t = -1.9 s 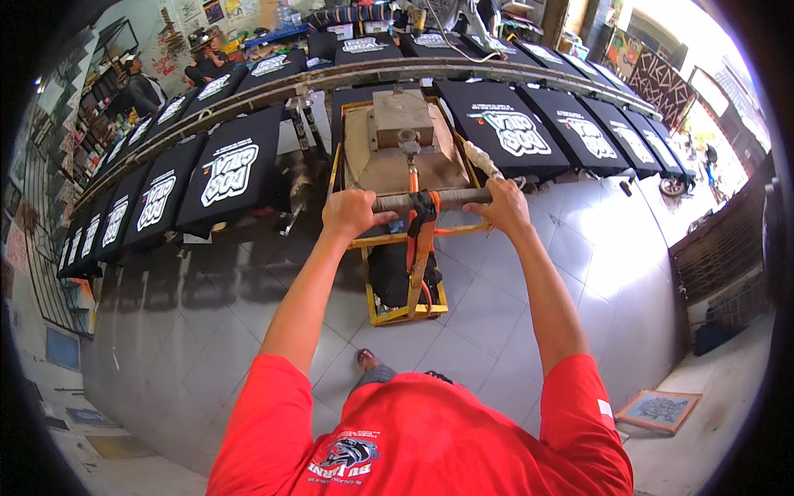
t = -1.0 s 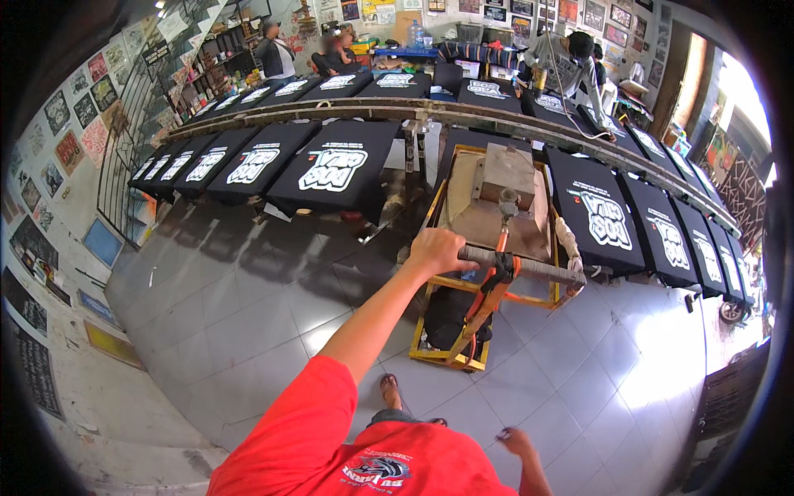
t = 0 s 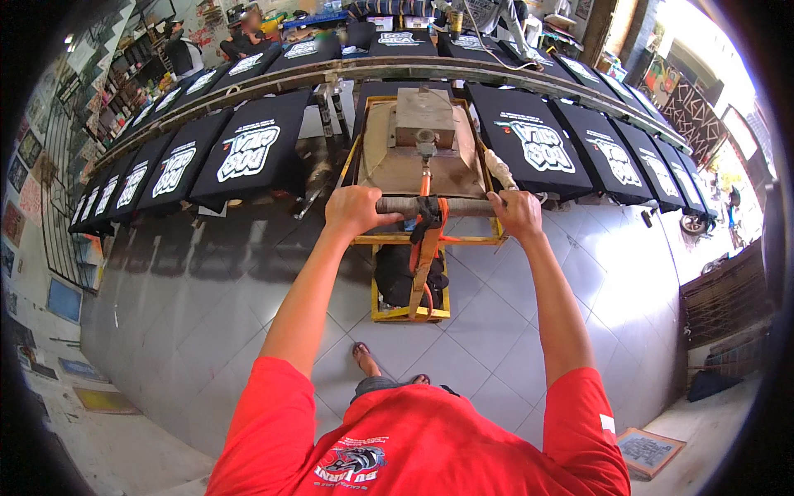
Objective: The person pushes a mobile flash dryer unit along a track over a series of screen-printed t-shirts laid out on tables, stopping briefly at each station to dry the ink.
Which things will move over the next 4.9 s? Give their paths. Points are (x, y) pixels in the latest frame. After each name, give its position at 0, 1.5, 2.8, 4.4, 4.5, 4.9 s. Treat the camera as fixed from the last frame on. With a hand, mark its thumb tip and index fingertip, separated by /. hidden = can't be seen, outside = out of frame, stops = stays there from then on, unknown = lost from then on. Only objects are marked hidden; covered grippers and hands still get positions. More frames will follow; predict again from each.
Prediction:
yellow-framed mobile flash dryer: (421, 174) (417, 172) (408, 166) (415, 168) (415, 167) (418, 145)
left hand: (401, 221)/(367, 207) (408, 219)/(377, 205) (416, 229)/(391, 214) (427, 214)/(406, 204) (427, 212)/(407, 202) (436, 183)/(415, 175)
right hand: (488, 196)/(503, 207) (499, 187)/(503, 196) (517, 196)/(522, 207) (531, 186)/(535, 196) (530, 184)/(535, 193) (526, 163)/(530, 166)

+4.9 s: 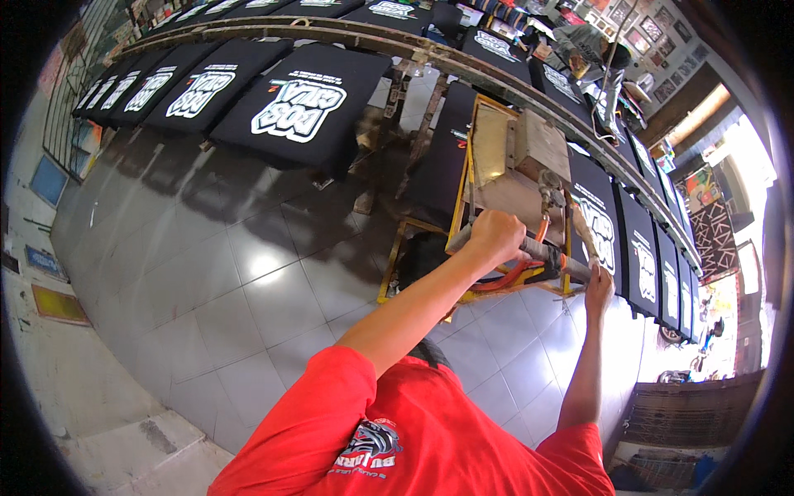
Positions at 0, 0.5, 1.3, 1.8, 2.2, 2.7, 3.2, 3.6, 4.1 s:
yellow-framed mobile flash dryer: (511, 198) (515, 191) (499, 184) (507, 180) (515, 174) (511, 173) (518, 194) (547, 204) (546, 194)
left hand: (524, 263)/(505, 241) (534, 261)/(515, 245) (523, 253)/(502, 236) (524, 252)/(501, 237) (519, 256)/(493, 242) (507, 255)/(481, 239) (515, 272)/(493, 253) (540, 274)/(519, 252) (542, 259)/(518, 241)
right hand: (596, 266)/(595, 266) (598, 257)/(595, 258) (590, 242)/(588, 240) (589, 244)/(586, 242) (585, 244)/(581, 250) (553, 270)/(578, 257) (564, 290)/(585, 282) (581, 293)/(599, 287) (582, 278)/(599, 270)

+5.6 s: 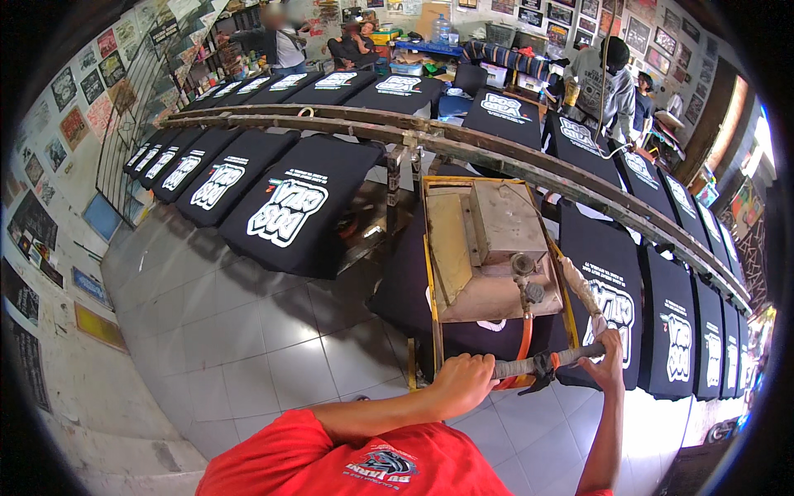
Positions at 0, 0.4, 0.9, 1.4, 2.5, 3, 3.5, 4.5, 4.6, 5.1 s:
yellow-framed mobile flash dryer: (494, 283) (492, 279) (491, 277) (491, 280) (500, 292) (514, 321) (510, 348) (592, 367) (600, 366) (614, 349)
left hand: (496, 382)/(482, 371) (498, 373)/(483, 362) (492, 368)/(477, 355) (488, 369)/(472, 357) (489, 370)/(467, 358) (489, 409)/(469, 390) (459, 445)/(452, 420) (573, 455)/(566, 436) (586, 448)/(578, 430) (619, 423)/(608, 411)
right hand: (574, 363)/(598, 346) (576, 355)/(598, 337) (576, 351)/(595, 336) (573, 355)/(591, 339) (568, 355)/(587, 340) (574, 412)/(594, 398) (548, 475)/(566, 469) (625, 462)/(639, 452) (634, 453)/(647, 444) (656, 418)/(669, 407)

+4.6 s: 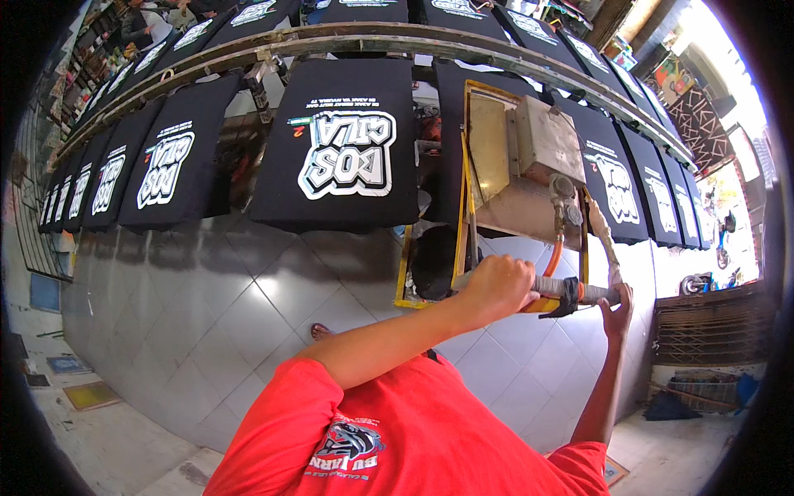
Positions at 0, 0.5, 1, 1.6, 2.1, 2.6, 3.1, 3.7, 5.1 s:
yellow-framed mobile flash dryer: (521, 207) (533, 188) (540, 181) (550, 182) (577, 186) (564, 194) (580, 224) (554, 192) (554, 186)
left hand: (534, 301)/(516, 282) (566, 267)/(546, 255) (570, 249)/(549, 231) (547, 242)/(523, 220) (531, 224)/(505, 204) (511, 210)/(503, 182) (432, 426)/(415, 420) (511, 223)/(506, 176) (529, 226)/(507, 204)
right hand: (602, 303)/(613, 290) (614, 261)/(626, 248) (612, 243)/(627, 225) (597, 239)/(614, 224) (595, 240)/(616, 214) (573, 335)/(578, 318) (606, 256)/(618, 225) (587, 219)/(590, 206) (596, 225)/(596, 215)

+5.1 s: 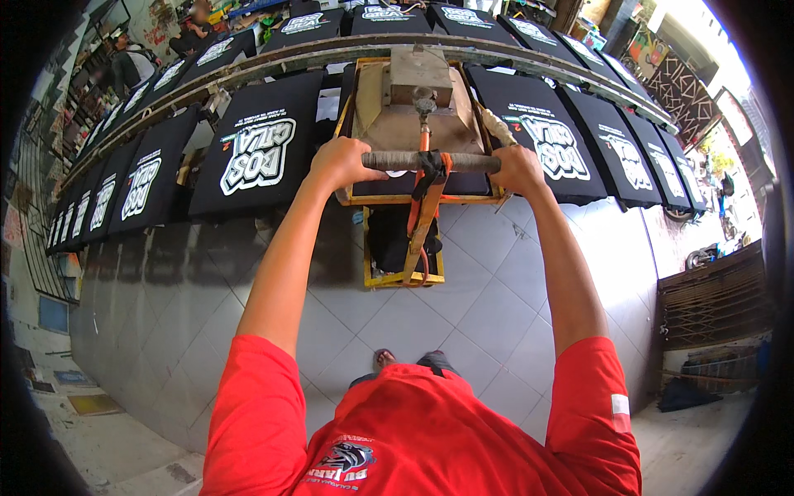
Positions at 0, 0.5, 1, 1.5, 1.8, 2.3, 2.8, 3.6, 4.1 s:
yellow-framed mobile flash dryer: (416, 139) (428, 143) (427, 143) (416, 142) (418, 136) (419, 135) (420, 138) (421, 153) (428, 178)
left hand: (385, 181)/(362, 166) (379, 177)/(356, 164) (379, 176)/(355, 165) (385, 177)/(359, 164) (384, 177)/(359, 164) (386, 177)/(360, 165) (387, 176)/(361, 166) (389, 205)/(361, 193) (389, 242)/(358, 230)
right hand: (495, 174)/(495, 165) (488, 172)/(490, 163) (486, 171)/(489, 164) (488, 170)/(492, 163) (491, 171)/(493, 164) (490, 173)/(493, 166) (491, 173)/(494, 165) (500, 199)/(503, 189) (504, 229)/(508, 221)

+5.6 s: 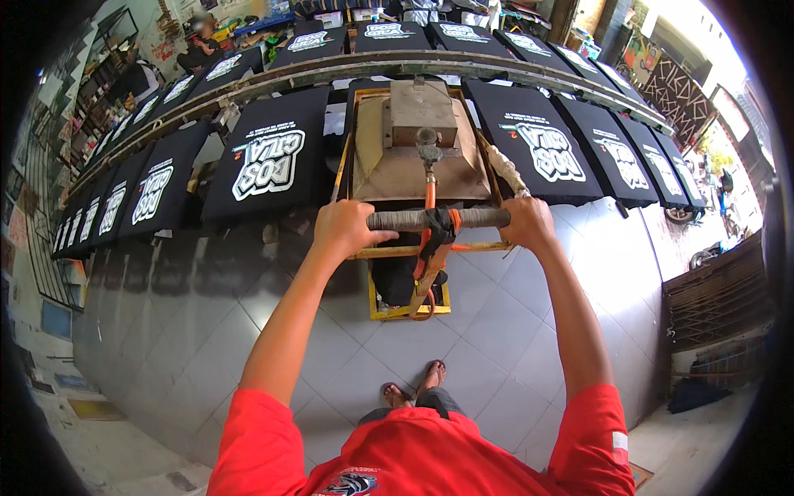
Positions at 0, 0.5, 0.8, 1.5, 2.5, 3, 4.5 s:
left hand: (397, 238)/(360, 226) (394, 244)/(356, 230) (391, 243)/(352, 230) (394, 243)/(356, 229) (398, 238)/(367, 221) (396, 240)/(364, 225) (427, 211)/(411, 199)
right hand: (504, 227)/(508, 217) (502, 231)/(507, 223) (499, 229)/(504, 221) (501, 228)/(503, 220) (505, 225)/(506, 215) (504, 227)/(504, 215) (561, 218)/(560, 202)

